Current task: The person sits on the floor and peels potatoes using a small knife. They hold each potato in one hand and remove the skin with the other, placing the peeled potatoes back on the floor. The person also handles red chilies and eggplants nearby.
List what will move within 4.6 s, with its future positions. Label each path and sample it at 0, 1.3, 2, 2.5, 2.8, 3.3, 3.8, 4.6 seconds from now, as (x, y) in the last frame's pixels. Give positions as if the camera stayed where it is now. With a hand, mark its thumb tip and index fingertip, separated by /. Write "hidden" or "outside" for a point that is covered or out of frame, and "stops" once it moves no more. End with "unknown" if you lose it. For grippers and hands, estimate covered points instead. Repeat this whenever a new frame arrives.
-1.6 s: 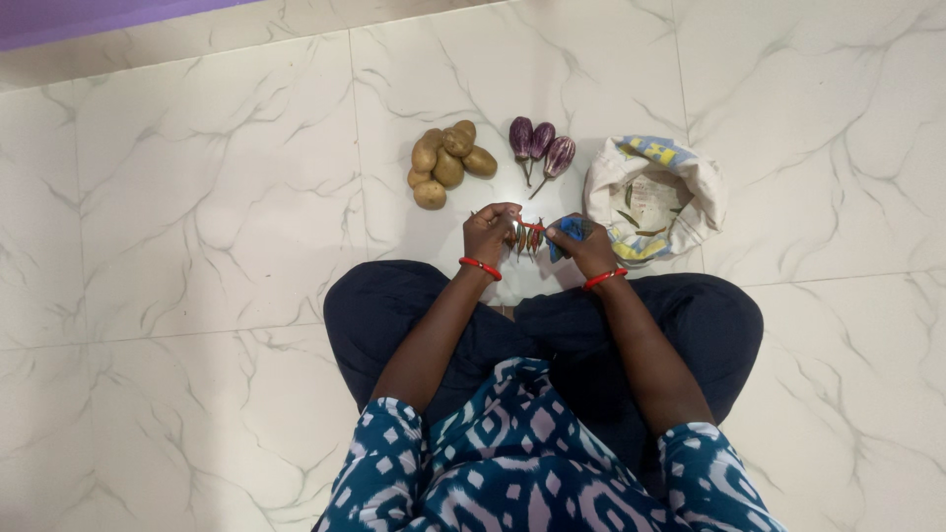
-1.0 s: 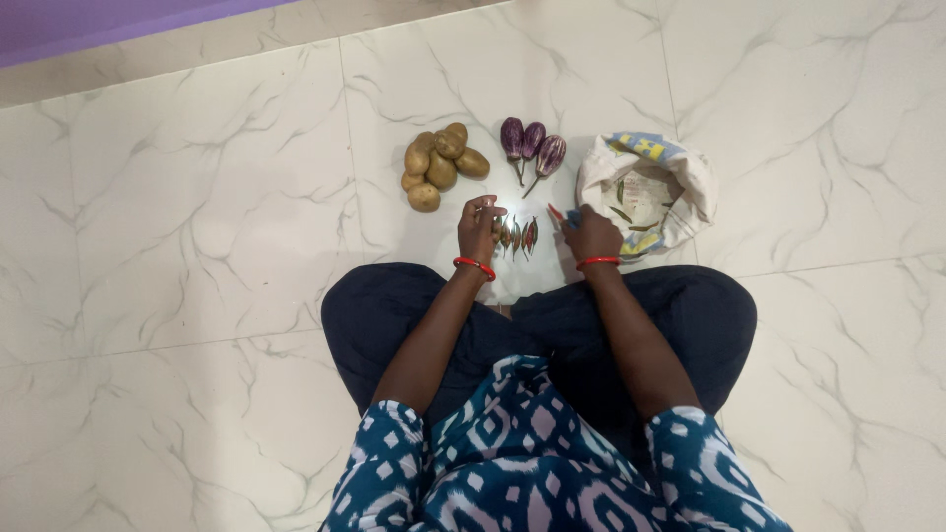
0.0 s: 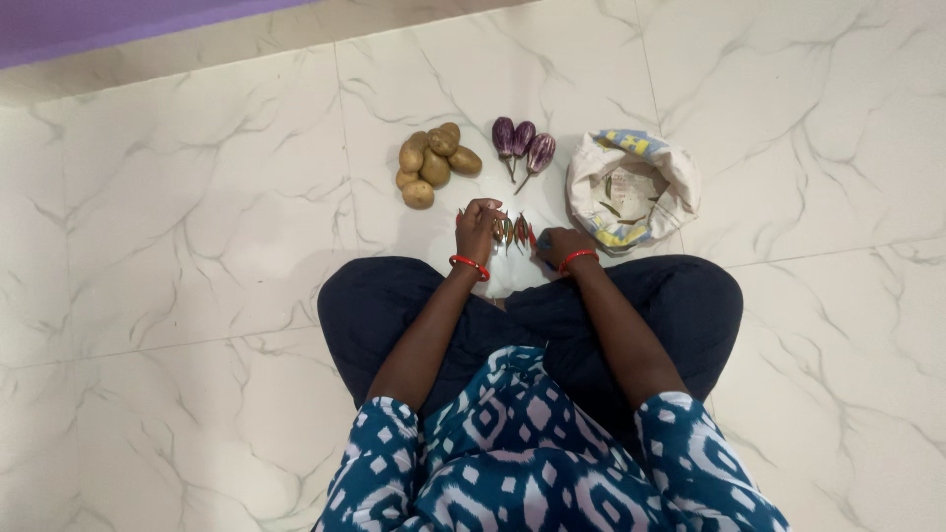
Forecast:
blue cloth: hidden hidden hidden hidden hidden hidden (552, 243) (532, 233)
green chili: (608, 186) (608, 186) hidden hidden hidden hidden (527, 229) (526, 225)
left hand: (492, 204)/(499, 205) (506, 209)/(514, 217) (510, 212)/(516, 218) (518, 223)/(521, 225) (521, 223)/(522, 225) (521, 221)/(524, 211) stops
right hand: (535, 254)/(544, 244) (617, 213)/(605, 184) (601, 219)/(598, 178) (605, 209)/(599, 193) (595, 208)/(594, 191) (595, 219)/(594, 198) (546, 239)/(533, 225) (527, 224)/(521, 224)

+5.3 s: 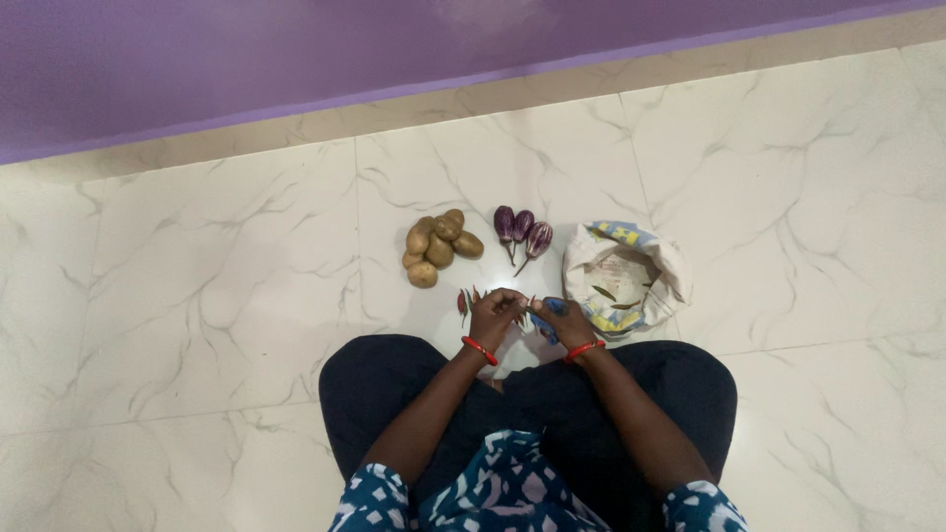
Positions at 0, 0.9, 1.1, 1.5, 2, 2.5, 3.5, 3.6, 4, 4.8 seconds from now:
blue cloth: (547, 318) (540, 303) (544, 305) (560, 295) (537, 296) (550, 297) (544, 317) (541, 315) (547, 310) (563, 316)
green chili: (528, 306) (519, 296) (518, 294) (514, 290) (529, 304) hidden hidden hidden (532, 301) (575, 294)
left hand: (524, 302)/(525, 300) (523, 310)/(519, 308) (533, 323)/(528, 320) (508, 301)/(499, 303) (525, 316)/(518, 313) (534, 325)/(530, 325) (532, 319)/(533, 302) (524, 316)/(529, 300) (530, 312)/(529, 298) (503, 292)/(500, 291)
right hand: (534, 303)/(535, 320) (535, 300)/(529, 285) (540, 296)/(533, 293) (582, 277)/(567, 271) (525, 315)/(542, 273) (547, 294)/(540, 290) (557, 290)/(535, 308) (541, 304)/(530, 309) (539, 307)/(536, 309) (553, 285)/(555, 312)

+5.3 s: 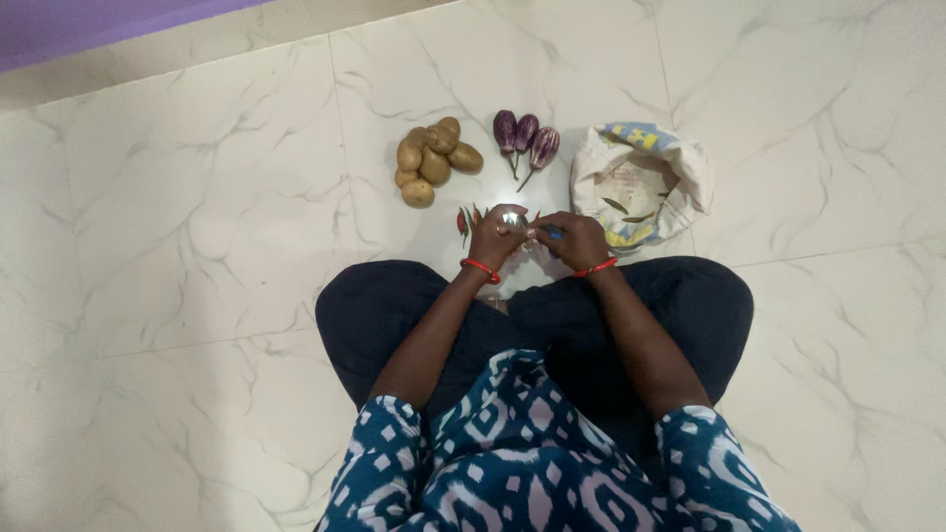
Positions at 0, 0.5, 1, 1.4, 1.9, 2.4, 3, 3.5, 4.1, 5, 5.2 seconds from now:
blue cloth: (554, 235) (565, 236) (557, 235) (551, 235) (550, 233) hidden hidden (624, 185) (569, 259) (581, 206) (554, 214)
green chili: (532, 225) (533, 224) (556, 221) (548, 221) (545, 221) (549, 218) (549, 218) (549, 218) hidden hidden hidden
green chili: (615, 205) (615, 205) (615, 205) (615, 205) (615, 205) (615, 205) (612, 186) (610, 170) (546, 244) (546, 228) (542, 225)
left hand: (532, 234)/(523, 213) (534, 229)/(527, 212) (517, 214)/(518, 205) (521, 217)/(522, 209) (519, 217)/(519, 209) (525, 215)/(525, 210) (528, 224)/(530, 215) (533, 222)/(534, 216) (539, 232)/(538, 219) (528, 216)/(528, 215) (536, 221)/(532, 217)
right hand: (529, 234)/(533, 224) (547, 230)/(551, 225) (558, 233)/(565, 230) (547, 239)/(555, 234) (545, 239)/(552, 225) (636, 180)/(646, 176) (622, 191)/(621, 186) (604, 182)/(605, 179) (543, 234)/(540, 238) (607, 185)/(593, 183) (562, 208)/(559, 188)

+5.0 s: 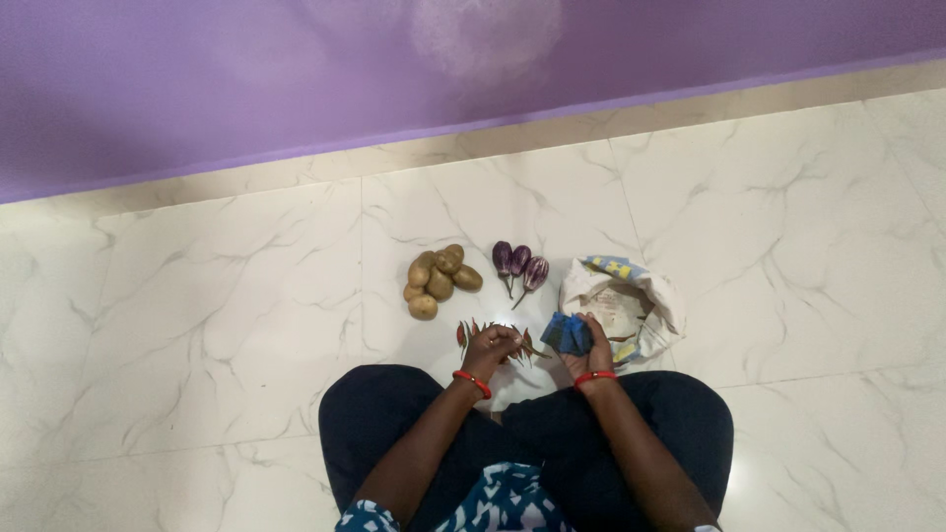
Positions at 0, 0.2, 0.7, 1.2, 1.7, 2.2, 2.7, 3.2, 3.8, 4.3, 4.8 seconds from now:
blue cloth: (566, 334) (542, 340) (531, 349) (539, 359) (548, 335) (532, 356) (539, 351) (529, 345) (540, 347) (546, 351) (532, 356)
green chili: (535, 352) (532, 349) (526, 349) (519, 349) (521, 346) (522, 344) (524, 341) hidden hidden hidden (506, 334)
left hand: (518, 340)/(518, 339) (525, 345)/(522, 341) (520, 347)/(513, 343) (517, 337)/(518, 335) (518, 339)/(515, 335) (522, 343)/(519, 338) (514, 337)/(514, 334) (515, 340)/(513, 339) (520, 341)/(519, 334) (529, 346)/(529, 337) (493, 319)/(494, 316)
right hand: (588, 317)/(576, 314) (549, 335)/(546, 316) (520, 355)/(517, 339) (522, 347)/(523, 362) (546, 331)/(543, 321) (523, 348)/(521, 342) (535, 336)/(533, 339) (516, 355)/(517, 330) (530, 342)/(530, 336) (537, 334)/(536, 339) (522, 346)/(522, 348)

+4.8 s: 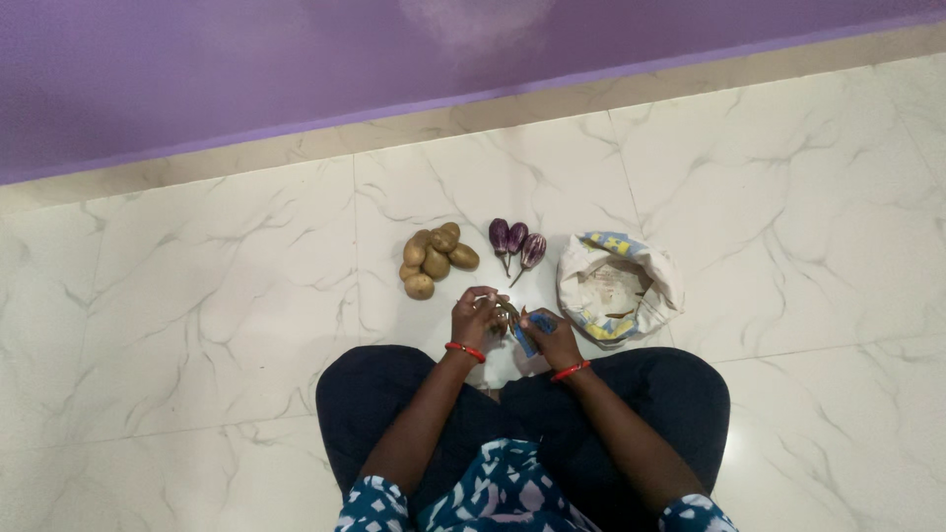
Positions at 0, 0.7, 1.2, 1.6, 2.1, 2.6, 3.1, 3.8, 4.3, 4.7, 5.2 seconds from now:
blue cloth: (532, 331) (527, 325) (523, 321) (524, 320) (525, 320) (520, 323) (525, 317) (603, 300) (599, 301) stops
green chili: (506, 310) hidden hidden hidden hidden hidden hidden (473, 293) (461, 302) stops
left hand: (493, 295)/(493, 292) (514, 317)/(520, 308) (515, 317)/(520, 308) (513, 317)/(521, 308) (513, 317)/(521, 308) (510, 314)/(515, 302) (514, 320)/(513, 308) (460, 295)/(457, 293) (458, 307)/(455, 308) (460, 308)/(461, 305) (468, 308)/(467, 303)
right hand: (522, 322)/(521, 324) (532, 328)/(519, 308) (531, 328)/(516, 308) (534, 327)/(518, 305) (537, 327)/(519, 305) (529, 329)/(515, 307) (531, 325)/(518, 302) (591, 301)/(595, 287) (588, 302)/(591, 288) stops

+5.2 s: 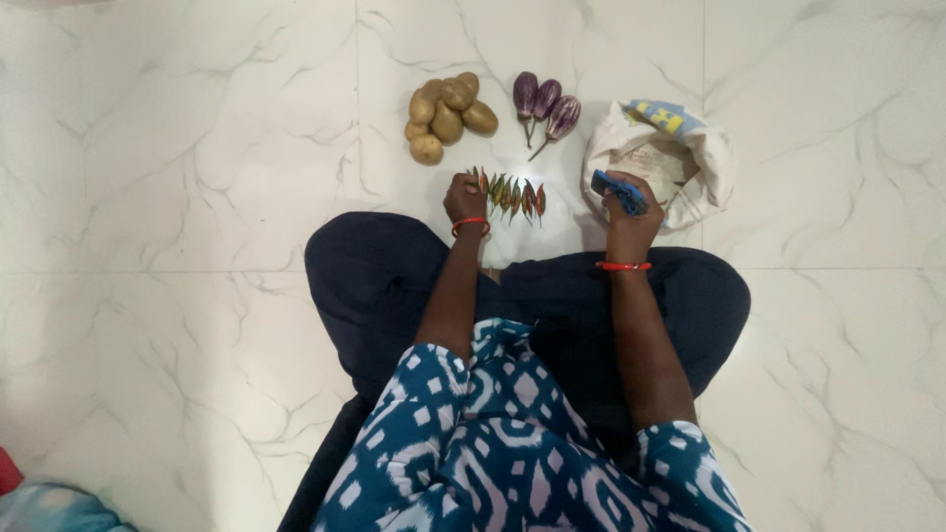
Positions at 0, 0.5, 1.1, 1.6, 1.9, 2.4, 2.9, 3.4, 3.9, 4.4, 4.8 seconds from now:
blue cloth: (619, 192) (611, 200) (688, 191) hidden hidden hidden hidden (615, 213) (565, 224) (585, 198) (508, 218)
white printed sack: (659, 164) (659, 164) (648, 164) (664, 174) (661, 187) stops
brown potato: hidden hidden hidden (660, 162) (655, 157) (652, 160) (629, 175) (600, 195) (520, 223) (521, 217) (500, 203)
left hand: (473, 184)/(473, 178) (495, 185)/(496, 178) (509, 187)/(510, 182) (516, 190)/(516, 187) (516, 192)/(517, 188) (502, 394)/(578, 356) outside (525, 238)/(549, 201) (504, 196)/(530, 200) (506, 203)/(510, 199) (488, 193)/(499, 193)
right hand: (605, 194)/(612, 176) (601, 180)/(613, 175) (692, 169)/(690, 163) (727, 177)/(732, 175) (634, 194)/(641, 161) (635, 204)/(659, 159) (639, 208)/(638, 185) (606, 206)/(605, 186) (579, 194)/(562, 194) (586, 197)/(587, 174) (494, 243)/(492, 213)

